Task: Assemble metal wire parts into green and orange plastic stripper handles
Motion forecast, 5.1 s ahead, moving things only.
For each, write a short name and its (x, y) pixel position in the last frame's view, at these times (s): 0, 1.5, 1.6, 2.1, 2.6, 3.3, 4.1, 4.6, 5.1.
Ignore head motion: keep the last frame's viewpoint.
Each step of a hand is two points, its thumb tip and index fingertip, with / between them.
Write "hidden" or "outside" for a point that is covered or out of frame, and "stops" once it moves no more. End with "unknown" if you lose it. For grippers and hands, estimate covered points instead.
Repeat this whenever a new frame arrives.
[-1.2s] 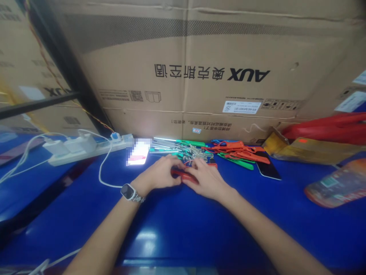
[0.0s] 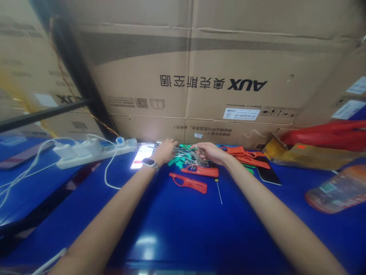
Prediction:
metal tube with attached wires: hidden (173, 167) (173, 168) (147, 174) (149, 170) (151, 171) (148, 171) stops
left hand: (174, 151)/(179, 147) (177, 167)/(177, 168) (178, 169)/(178, 170) (180, 182)/(178, 174) (183, 187)/(184, 188) stops
right hand: (195, 146)/(191, 149) (192, 178)/(198, 182) (190, 180)/(197, 183) (191, 179)/(195, 182) (183, 179)/(189, 182) (195, 173)/(192, 167) (193, 183)/(189, 184) (194, 183)/(192, 184) (193, 185)/(192, 186)

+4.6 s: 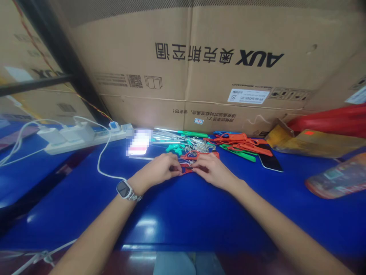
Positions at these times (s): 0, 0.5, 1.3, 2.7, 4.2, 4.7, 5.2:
orange plastic handle half: (188, 170) (188, 170) (189, 169) hidden (178, 163) (175, 165) (178, 165)
metal tube with attached wires: (144, 158) (143, 159) (144, 159) (166, 162) (165, 157) (170, 158) (171, 159)
left hand: (182, 173)/(182, 175) (182, 173)/(182, 175) (184, 174)/(187, 173) (163, 166)/(169, 162) (170, 157)/(172, 156) (171, 160)/(173, 160) (170, 162)/(174, 161)
right hand: (194, 170)/(192, 170) (193, 172)/(192, 173) (195, 175)/(190, 172) (174, 166)/(176, 168) (181, 164)/(177, 162) (178, 164)/(177, 167) (182, 157)/(175, 156)

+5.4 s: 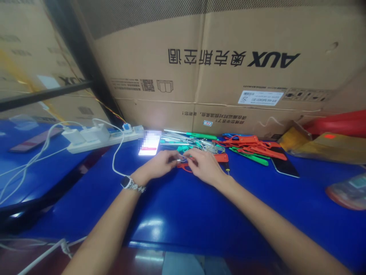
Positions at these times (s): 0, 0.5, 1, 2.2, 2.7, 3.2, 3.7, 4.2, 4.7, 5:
orange plastic handle half: (186, 166) (184, 166) (185, 166) (188, 169) (193, 169) (192, 168) (193, 168) (194, 166) stops
metal tube with attached wires: (181, 161) (178, 162) (178, 162) (148, 164) (152, 159) (153, 160) (153, 161) (152, 161) (151, 164) (152, 164)
left hand: (180, 163)/(183, 162) (181, 164)/(183, 164) (182, 164)/(184, 164) (186, 166)/(184, 167) (183, 166)/(183, 169) (187, 165)/(187, 167) (187, 165)/(189, 167) (188, 162)/(189, 165) (188, 169)/(188, 172) (195, 169)/(190, 169)
right hand: (189, 159)/(182, 157) (187, 161)/(183, 161) (188, 162)/(185, 163) (189, 165)/(188, 167) (198, 166)/(192, 161) (194, 167)/(191, 162) (195, 167)/(194, 169) (197, 162)/(196, 165) (199, 165)/(198, 170) (201, 167)/(193, 167)

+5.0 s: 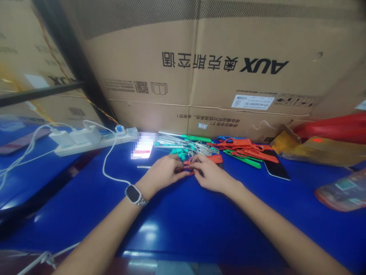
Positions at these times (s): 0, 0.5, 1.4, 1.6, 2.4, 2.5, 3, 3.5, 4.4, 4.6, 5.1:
orange plastic handle half: (189, 171) (194, 172) (195, 171) stops
metal tube with attached wires: (144, 167) (146, 168) (146, 167) (147, 167) (147, 167) (147, 167) (147, 167) (146, 166) (152, 165) (152, 160) (151, 161)
left hand: (188, 172)/(184, 173) (188, 166)/(189, 169) (186, 168)/(189, 171) (187, 168)/(188, 171) (186, 168)/(188, 171) (186, 168)/(189, 171) (186, 168)/(188, 170) (184, 168)/(188, 169) (193, 175)/(195, 170) (190, 172)/(194, 167) (189, 172)/(194, 166)
right hand: (194, 170)/(186, 171) (199, 166)/(196, 165) (203, 168)/(202, 166) (201, 167)/(202, 168) (200, 162)/(200, 165) (201, 164)/(201, 166) (202, 168)/(200, 167) (200, 169)/(198, 170) (203, 169)/(200, 171) (200, 169)/(196, 169) (202, 171)/(197, 168)

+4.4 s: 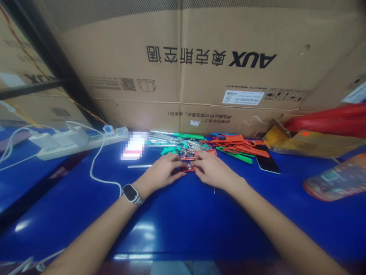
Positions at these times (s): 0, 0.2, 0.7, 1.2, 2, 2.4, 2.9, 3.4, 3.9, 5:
orange plastic handle half: (189, 168) (187, 166) (188, 167) (185, 168) (181, 169) (181, 169) (181, 169) (186, 170) (183, 170) (179, 171)
metal tube with attached wires: (140, 166) (140, 161) (139, 162) (134, 163) (127, 163) (127, 163) (127, 163) (137, 162) stops
small green plastic piece: hidden hidden hidden hidden (169, 150) (167, 151) (171, 155) (172, 157) stops
left hand: (185, 174)/(187, 168) (182, 171)/(186, 165) (180, 171)/(186, 164) (180, 174)/(182, 162) (164, 156)/(166, 158) (166, 154)/(167, 150) (171, 155)/(176, 151) (177, 173)/(183, 170) (172, 159)/(176, 158) (178, 164)/(188, 159)
right hand: (195, 167)/(192, 169) (192, 167)/(189, 167) (194, 169)/(189, 166) (193, 170)/(189, 165) (171, 155)/(175, 152) (170, 151)/(175, 150) (184, 160)/(181, 161) (189, 165)/(188, 166) (187, 163)/(184, 162) (179, 163)/(186, 171)

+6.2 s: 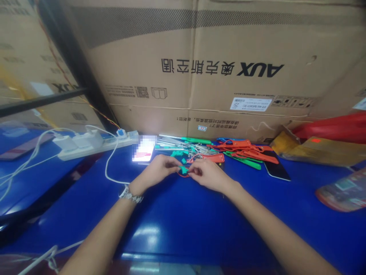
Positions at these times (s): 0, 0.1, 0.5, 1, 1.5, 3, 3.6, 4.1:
small green plastic piece: (184, 170) (184, 170) (184, 171) (185, 171) (187, 172) (189, 172) (191, 175) (192, 173)
left hand: (182, 169)/(184, 169) (181, 169)/(183, 169) (182, 169)/(183, 170) (181, 169)/(183, 169) (182, 170)/(185, 171) (180, 178)/(180, 174) (182, 177)/(183, 178) (180, 174)/(182, 171)

